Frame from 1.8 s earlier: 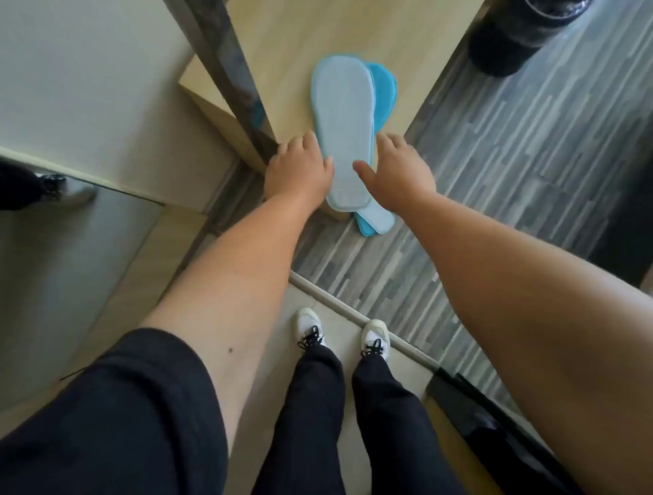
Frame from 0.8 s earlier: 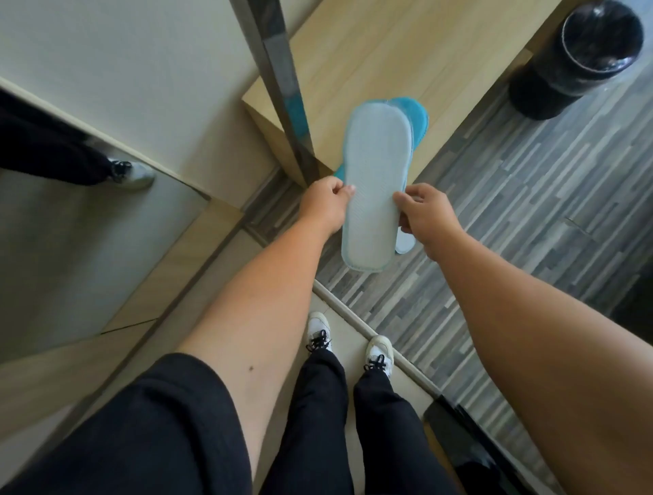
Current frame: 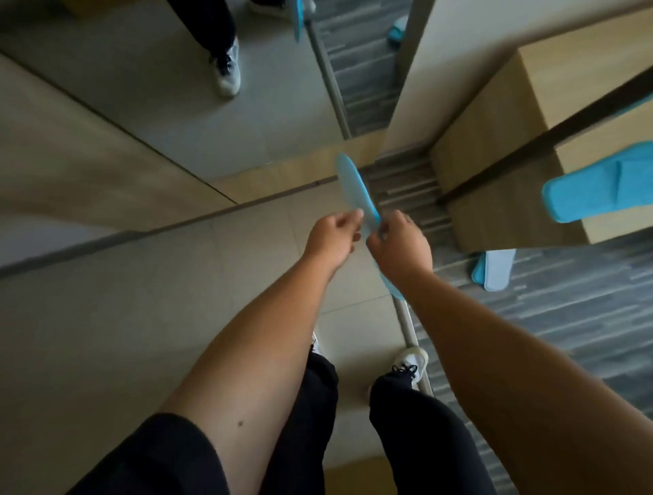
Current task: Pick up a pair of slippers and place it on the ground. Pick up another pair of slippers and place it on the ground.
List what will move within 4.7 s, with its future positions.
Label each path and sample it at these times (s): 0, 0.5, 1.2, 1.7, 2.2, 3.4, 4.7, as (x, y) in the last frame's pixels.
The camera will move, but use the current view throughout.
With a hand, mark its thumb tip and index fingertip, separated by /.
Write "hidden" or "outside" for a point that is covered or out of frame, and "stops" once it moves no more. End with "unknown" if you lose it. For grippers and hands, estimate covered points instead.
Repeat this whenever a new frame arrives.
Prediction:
blue slipper with white sole: (365, 209) (333, 239) (349, 220) (352, 215) (353, 213) (352, 206) (352, 206)
left hand: (361, 211)/(364, 221) (314, 235)/(324, 238) (334, 218)/(335, 225) (336, 209)/(337, 214) (337, 206)/(336, 212) (342, 223)/(334, 208) (532, 250)/(540, 208)
right hand: (375, 231)/(383, 231) (336, 233)/(339, 236) (356, 213)/(357, 216) (361, 205)/(363, 209) (363, 202)/(366, 207) (356, 226)/(362, 211) (547, 257)/(584, 236)

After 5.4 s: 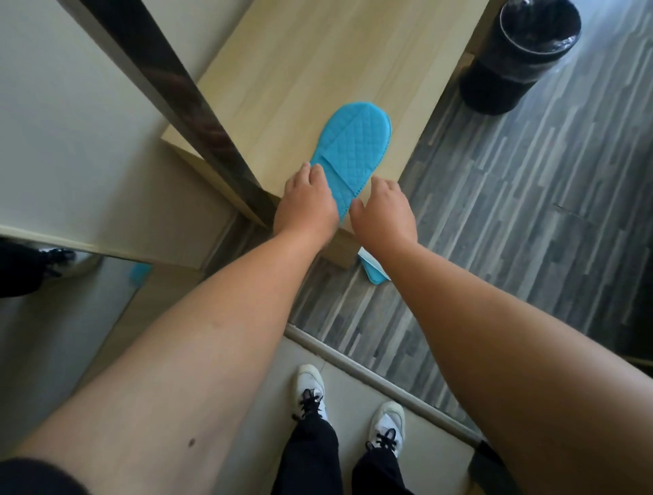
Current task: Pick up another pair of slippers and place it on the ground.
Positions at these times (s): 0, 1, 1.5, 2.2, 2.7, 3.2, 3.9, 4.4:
blue slipper with white sole: (345, 161) (348, 241) (240, 372) (179, 429) (203, 379) stops
left hand: (323, 190)/(311, 167) (318, 228)/(314, 238) (208, 375)/(215, 386) (162, 442)/(170, 448) (186, 391)/(194, 392) (188, 388)/(194, 390) (184, 390)/(189, 396) (162, 439)/(144, 430)
right hand: (359, 198)/(368, 189) (363, 237)/(372, 230) (256, 342)/(262, 343) (187, 408)/(189, 411) (205, 363)/(210, 365) (208, 361)/(212, 362) (203, 363)/(212, 354) (186, 418)/(177, 388)

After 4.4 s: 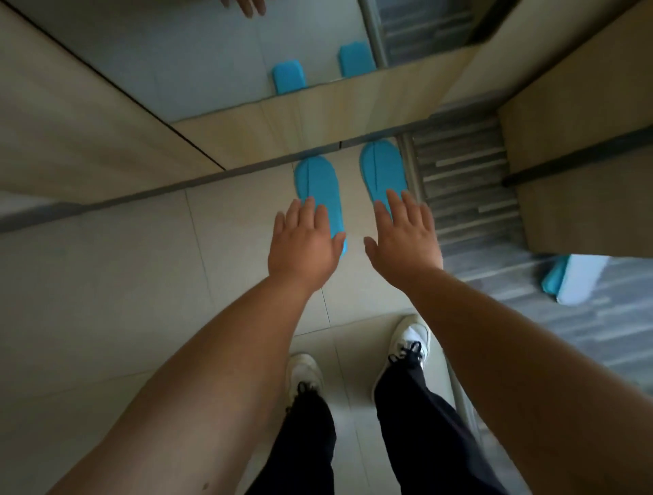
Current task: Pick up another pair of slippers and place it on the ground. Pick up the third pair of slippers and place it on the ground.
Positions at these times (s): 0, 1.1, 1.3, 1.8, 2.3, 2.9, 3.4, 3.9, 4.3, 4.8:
blue slipper with white sole: (582, 278) (582, 278) (582, 278) (582, 278) (582, 278) (593, 262) outside outside (502, 311) (264, 269)
left hand: (341, 230)/(318, 203) (643, 368)/(639, 305) outside outside (606, 296)/(597, 265) (584, 260)/(572, 262) outside (640, 322)/(634, 334) (467, 300)/(460, 316) (227, 272)/(231, 284)
right hand: (367, 234)/(380, 196) outside outside outside (622, 292)/(641, 281) (613, 279)/(604, 283) outside outside (530, 321)/(530, 330) (289, 273)/(294, 281)

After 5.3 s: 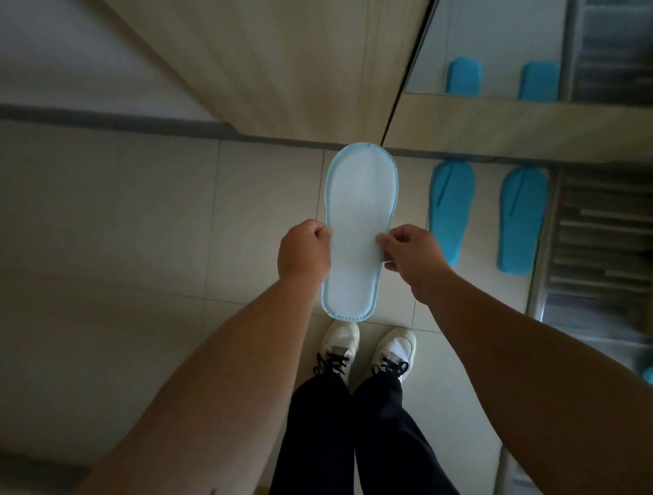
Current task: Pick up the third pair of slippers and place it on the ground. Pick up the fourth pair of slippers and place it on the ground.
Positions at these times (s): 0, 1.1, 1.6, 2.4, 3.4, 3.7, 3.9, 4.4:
blue slipper with white sole: (357, 232) (283, 228) (328, 208) (338, 202) (344, 186) stops
left hand: (323, 227)/(325, 237) (266, 215)/(272, 223) (310, 199)/(307, 210) (321, 190)/(317, 199) (315, 208)/(317, 170) (334, 228)/(348, 182) (375, 259)/(395, 211) (550, 385)/(582, 345)
right hand: (380, 236)/(383, 245) (302, 213)/(297, 215) (344, 200)/(348, 200) (355, 194)/(360, 193) (337, 208)/(361, 181) (358, 242)/(395, 217) (396, 274)/(438, 253) (559, 413)/(606, 406)

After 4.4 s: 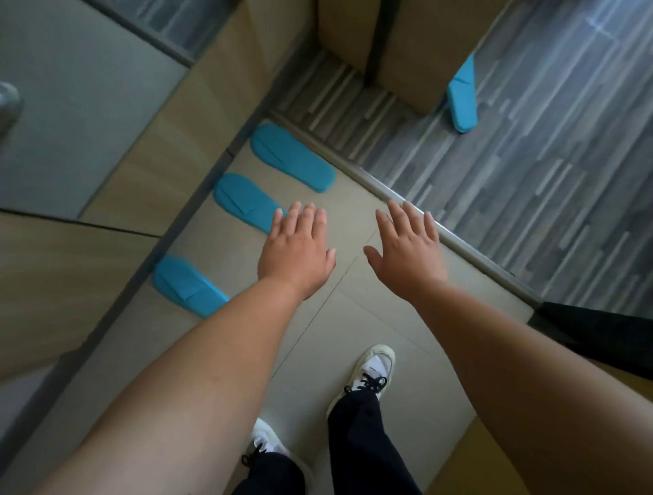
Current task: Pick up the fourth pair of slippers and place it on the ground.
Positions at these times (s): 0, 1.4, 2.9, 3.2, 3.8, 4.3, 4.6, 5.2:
blue slipper with white sole: (462, 95) (462, 95) (554, 71) (550, 93) (439, 137) (267, 217) (196, 283) (131, 360)
left hand: (333, 242)/(318, 202) (504, 77)/(482, 62) (544, 61)/(541, 72) (541, 73)/(537, 84) (421, 131)/(421, 144) (238, 230)/(248, 241) (164, 303)/(177, 311) (97, 394)/(115, 394)
right hand: (367, 243)/(382, 205) (534, 83)/(540, 71) (584, 62)/(579, 77) (576, 87)/(574, 95) (465, 128)/(468, 133) (286, 207)/(291, 209) (207, 270)/(214, 271) (136, 344)/(144, 348)

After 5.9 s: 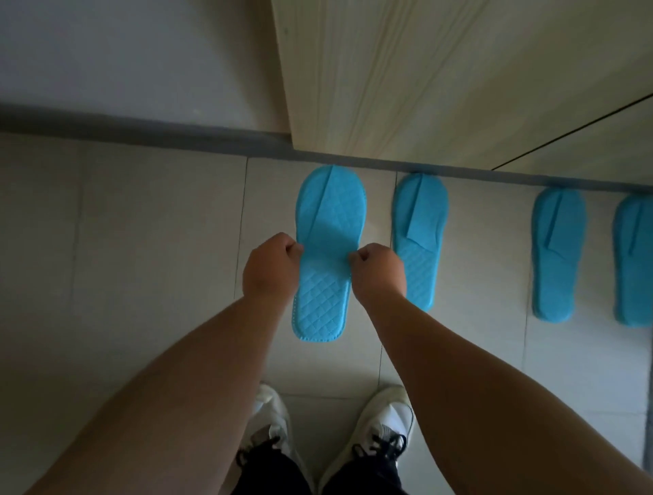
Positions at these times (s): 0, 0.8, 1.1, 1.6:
blue slipper with white sole: (328, 253) (326, 236) stops
left hand: (294, 242)/(294, 254) (300, 226)/(299, 236) stops
right hand: (359, 256)/(356, 267) (354, 238)/(349, 245) stops

